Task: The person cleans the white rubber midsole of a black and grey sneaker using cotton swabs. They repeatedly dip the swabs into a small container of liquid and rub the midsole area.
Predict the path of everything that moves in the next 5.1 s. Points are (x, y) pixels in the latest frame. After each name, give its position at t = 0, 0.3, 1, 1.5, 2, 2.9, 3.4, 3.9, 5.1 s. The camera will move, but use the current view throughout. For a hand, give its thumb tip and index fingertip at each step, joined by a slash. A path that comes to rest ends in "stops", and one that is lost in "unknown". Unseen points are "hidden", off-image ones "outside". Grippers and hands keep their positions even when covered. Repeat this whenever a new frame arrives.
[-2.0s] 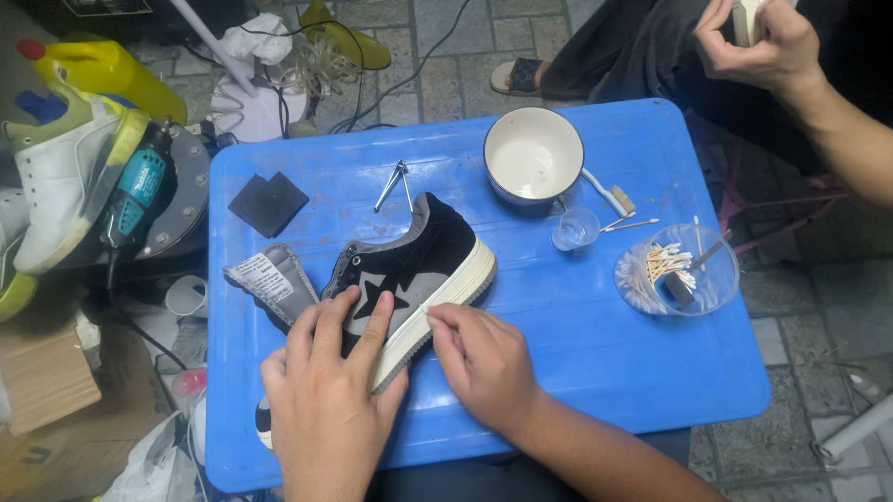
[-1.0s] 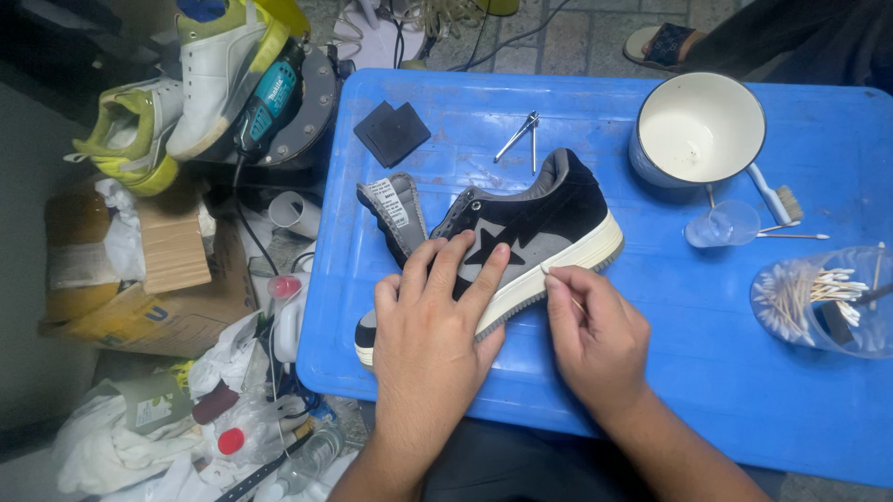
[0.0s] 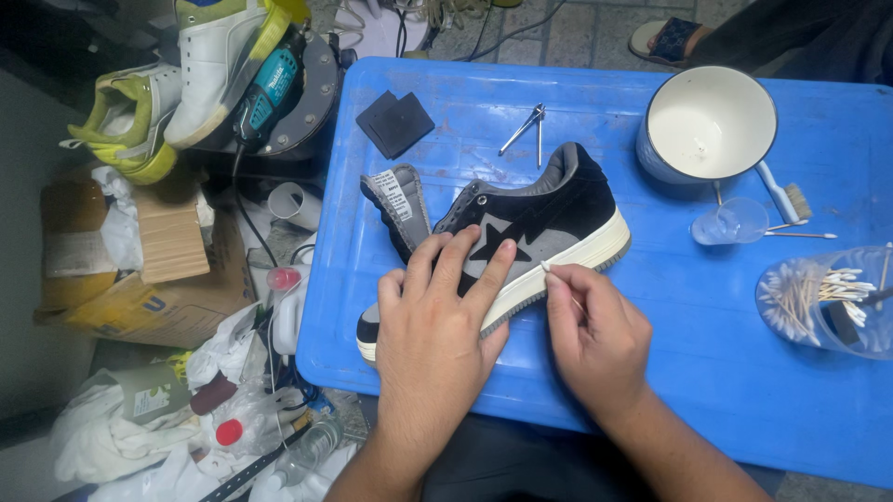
cotton swab: (548, 271) (545, 278) (797, 215) (769, 216) (777, 229) (556, 290) (544, 288) stops
right hand: (554, 280)/(558, 269) (547, 288)/(554, 277) (808, 206)/(829, 206) (747, 215)/(766, 202) (789, 230)/(818, 221) (561, 305)/(565, 288) (554, 298)/(558, 282) stops

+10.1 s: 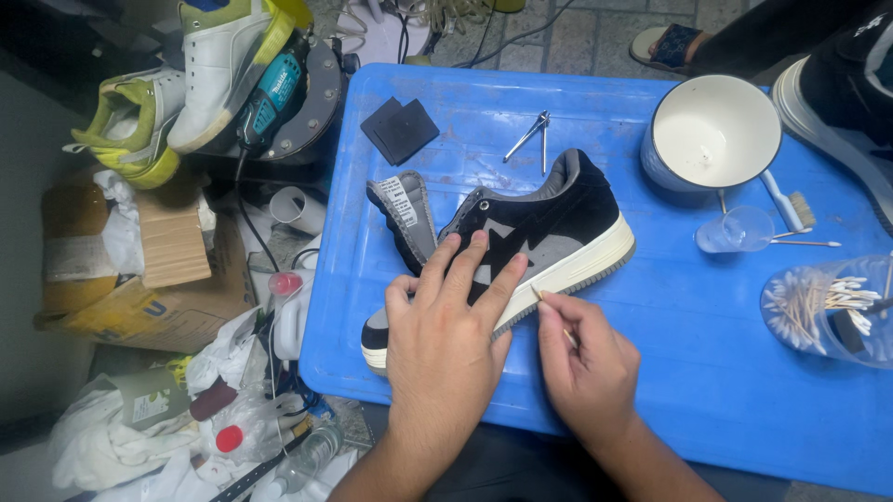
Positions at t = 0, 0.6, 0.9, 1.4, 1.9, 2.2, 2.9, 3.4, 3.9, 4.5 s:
cotton swab: (543, 300) (563, 288) (558, 295) (551, 303) (546, 306) (551, 302) (548, 308) (553, 305) (570, 320) (549, 382)
right hand: (551, 306)/(555, 293) (559, 300)/(563, 286) (557, 300)/(563, 289) (553, 303)/(559, 290) (551, 306)/(557, 293) (551, 303)/(557, 290) (549, 307)/(553, 294) (551, 306)/(557, 294) (567, 318)/(568, 309) (564, 359)/(560, 357)

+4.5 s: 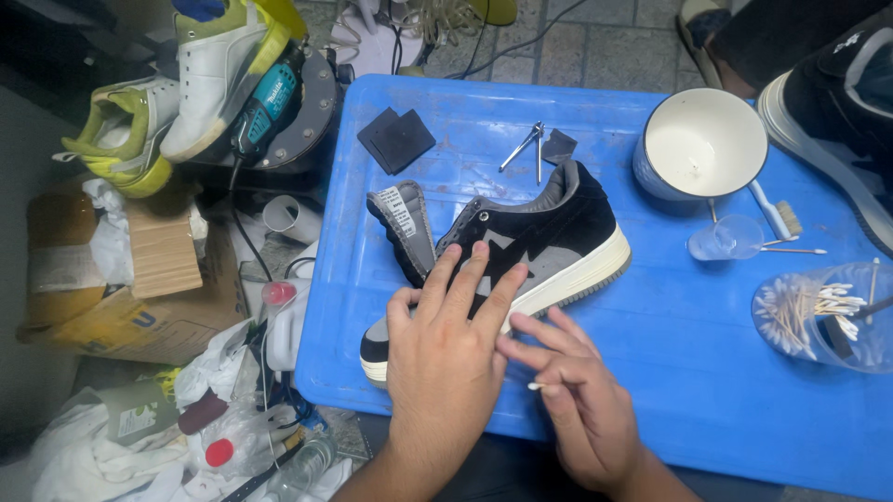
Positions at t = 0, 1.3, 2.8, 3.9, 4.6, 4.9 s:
black and grey sneaker with star: (508, 265) (488, 277) (521, 293) (526, 300) (512, 294) (516, 295)
cotton swab: (541, 386) (600, 305) hidden hidden hidden hidden
left hand: (501, 343)/(519, 259) (460, 389)/(405, 305) (501, 389)/(468, 367) (559, 348)/(533, 321) (544, 335)/(513, 316) (546, 336)/(518, 314)
right hand: (556, 364)/(552, 362) (603, 314)/(605, 309) (892, 212)/outside (799, 303)/(799, 278) (840, 273)/(843, 245) (797, 274)/(801, 258)

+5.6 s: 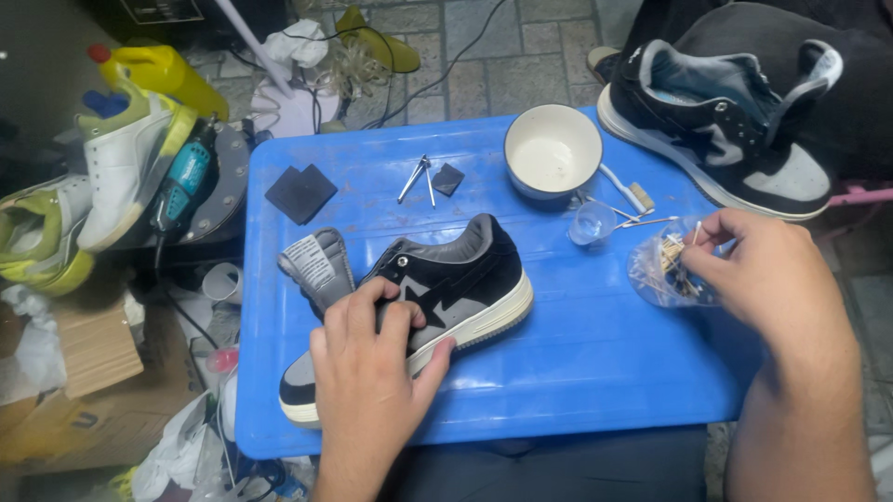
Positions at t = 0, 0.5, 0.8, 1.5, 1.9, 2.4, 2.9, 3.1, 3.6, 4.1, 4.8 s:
black and grey sneaker with star: (416, 310) (417, 309) (416, 306) (417, 310) (419, 309) (422, 310) (425, 308) (425, 311) (430, 299) (432, 306) (428, 307)
cotton swab: (695, 237) (753, 224) (671, 296) (596, 296) (570, 309) (656, 293) hidden hidden hidden hidden (697, 322)
cotton swab: hidden (691, 245) (618, 302) outside outside outside outside outside outside (604, 499) (697, 316)
cotton swab: hidden hidden (624, 291) (677, 445) (677, 445) (677, 445) (677, 445) (677, 445) (677, 445) (602, 492) hidden
left hand: (447, 344)/(416, 323) (449, 342)/(416, 322) (448, 343)/(429, 301) (450, 347)/(440, 290) (451, 347)/(441, 292) (451, 346)/(438, 289) (454, 345)/(444, 287) (454, 345)/(442, 286) (441, 333)/(427, 276) (454, 331)/(440, 274) (453, 336)/(438, 278)
right hand: (688, 258)/(697, 250) (739, 239)/(739, 230) (670, 299)/(671, 288) (597, 306)/(593, 298) (581, 309)/(575, 301) (651, 300)/(660, 277) (644, 430)/(636, 435) (680, 472)/(700, 460) (686, 458)/(710, 451) outside/(610, 491) (713, 329)/(707, 314)

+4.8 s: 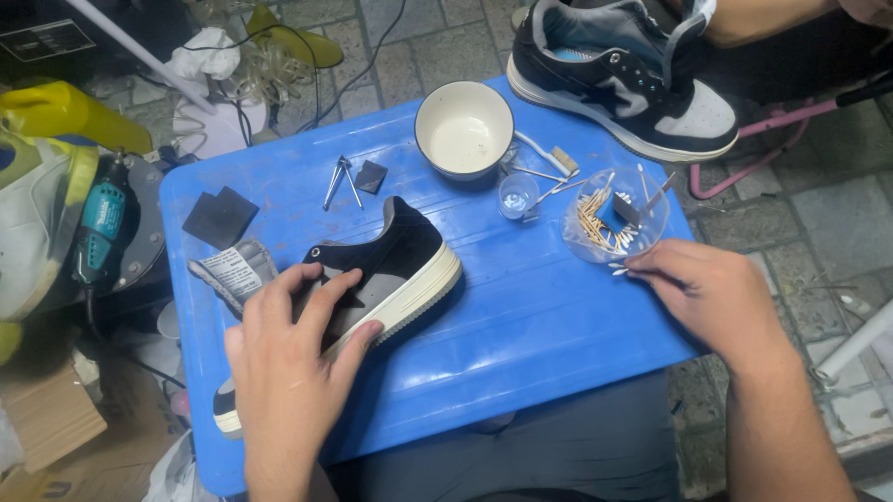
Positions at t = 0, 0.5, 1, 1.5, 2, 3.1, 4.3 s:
cotton swab: (622, 271) (564, 262) (560, 261) (545, 179) (524, 191) (559, 187) (517, 204)
cotton swab: (621, 265) (590, 266) (558, 267) stops
clear plastic tub of cotton swabs: (615, 218) (587, 196) (567, 208) stops
left hand: (378, 328)/(351, 273) (378, 330)/(350, 275) (376, 332)/(351, 276) (373, 333)/(347, 277) (371, 333)/(347, 279) (382, 347)/(348, 280) (389, 355)/(368, 270)
right hand: (638, 274)/(630, 261) (574, 270)/(577, 261) (605, 250)/(590, 237) (546, 190)/(558, 180) (530, 193)/(530, 180) (558, 200)/(562, 192) (532, 214)/(529, 203)

